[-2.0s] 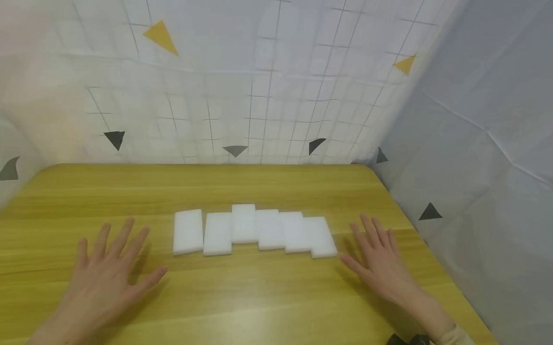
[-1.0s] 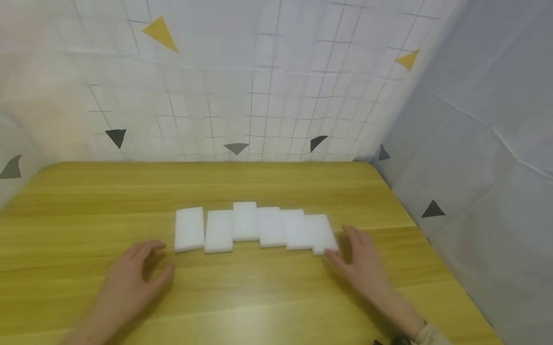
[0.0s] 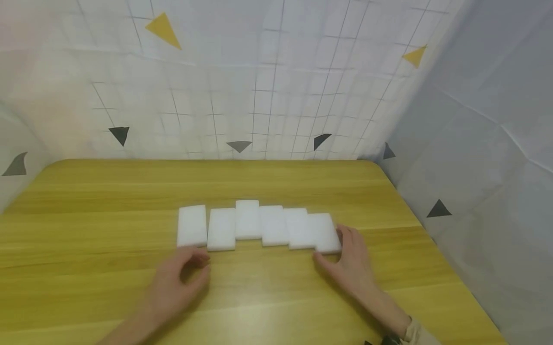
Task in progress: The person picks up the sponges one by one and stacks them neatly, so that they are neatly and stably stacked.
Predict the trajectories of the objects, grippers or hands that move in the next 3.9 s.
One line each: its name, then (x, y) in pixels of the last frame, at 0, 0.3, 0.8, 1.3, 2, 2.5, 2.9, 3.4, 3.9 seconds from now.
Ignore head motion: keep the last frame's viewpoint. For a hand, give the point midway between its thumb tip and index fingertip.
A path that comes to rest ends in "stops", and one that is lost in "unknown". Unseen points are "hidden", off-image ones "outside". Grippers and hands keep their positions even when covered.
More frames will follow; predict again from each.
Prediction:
white rectangular sponge: (325, 233) (326, 232) (327, 231) (328, 229) (329, 225) (329, 223) (327, 220) (311, 229) (303, 240)
left hand: (214, 265) (230, 270) (242, 270) (243, 269) (244, 269) (244, 269) (245, 269) (246, 271) (250, 271)
right hand: (333, 242) (334, 242) (336, 242) (339, 241) (343, 238) (345, 236) (345, 234) (333, 240) (326, 247)

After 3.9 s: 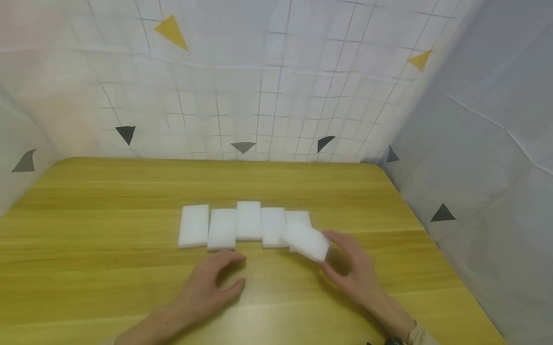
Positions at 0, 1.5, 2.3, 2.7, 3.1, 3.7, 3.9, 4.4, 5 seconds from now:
white rectangular sponge: (305, 241) (285, 271) (277, 278) stops
left hand: (251, 271) (257, 277) stops
right hand: (328, 249) (310, 274) (302, 279) (300, 281) (300, 281) (301, 279) (302, 279) (304, 278) (307, 275)

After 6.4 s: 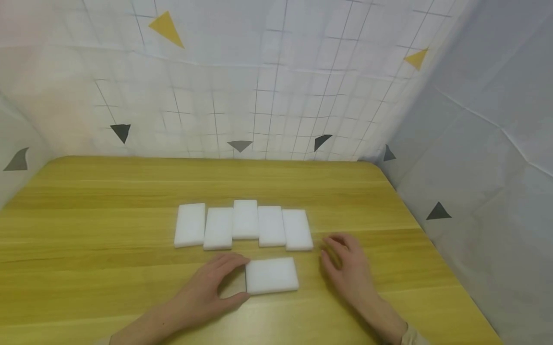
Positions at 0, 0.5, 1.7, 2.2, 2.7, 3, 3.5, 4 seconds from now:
white rectangular sponge: (298, 230) (298, 230) (305, 232) (308, 233) stops

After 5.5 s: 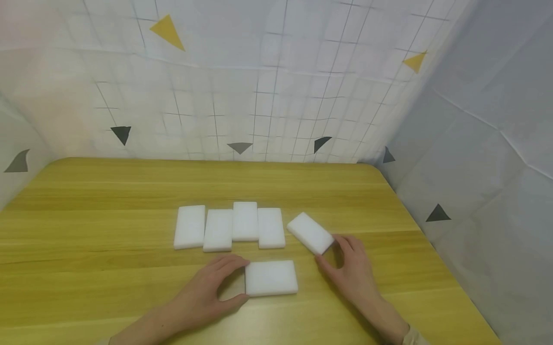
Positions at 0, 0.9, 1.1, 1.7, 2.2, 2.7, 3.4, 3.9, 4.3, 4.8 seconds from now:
white rectangular sponge: (310, 234) (311, 230) (311, 230) (310, 231) (304, 236) (294, 246) (288, 257) (284, 264) (282, 269) (278, 273)
right hand: (330, 248) (332, 246) (333, 246) (332, 246) (327, 251) (322, 256) (315, 264) (311, 270) (309, 273) (306, 276)

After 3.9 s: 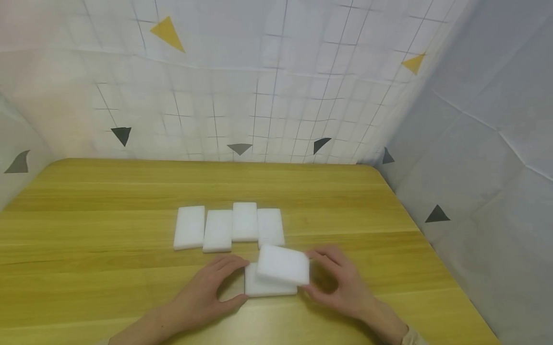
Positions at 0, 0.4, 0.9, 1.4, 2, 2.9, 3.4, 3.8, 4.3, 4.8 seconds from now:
white rectangular sponge: (267, 286) (267, 286) (267, 286) (267, 286) (267, 286) (267, 286) (271, 297) stops
white rectangular sponge: (283, 265) (281, 270) (278, 273) (277, 273) (274, 274) (273, 276) stops
right hand: (310, 270) (309, 273) (306, 276) (305, 276) (302, 276) (301, 276) stops

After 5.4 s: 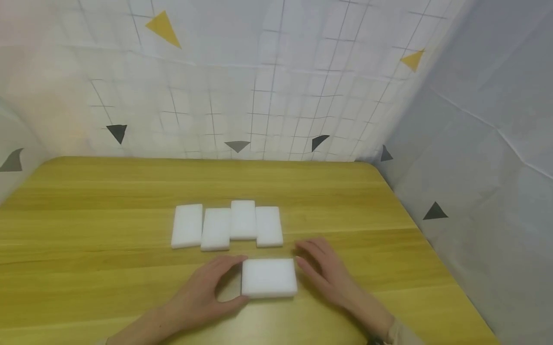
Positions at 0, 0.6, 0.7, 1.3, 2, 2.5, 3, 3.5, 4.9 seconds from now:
white rectangular sponge: (269, 226) (269, 227) (270, 226) (278, 226) (285, 228) (287, 228) (288, 226) (289, 227) (295, 229)
white rectangular sponge: (243, 219) (243, 219) (243, 219) (252, 227) (259, 231) stops
right hand: (302, 253) (288, 247) (288, 247) (297, 244) (299, 247) (302, 242) (303, 241) (305, 241) (318, 242)

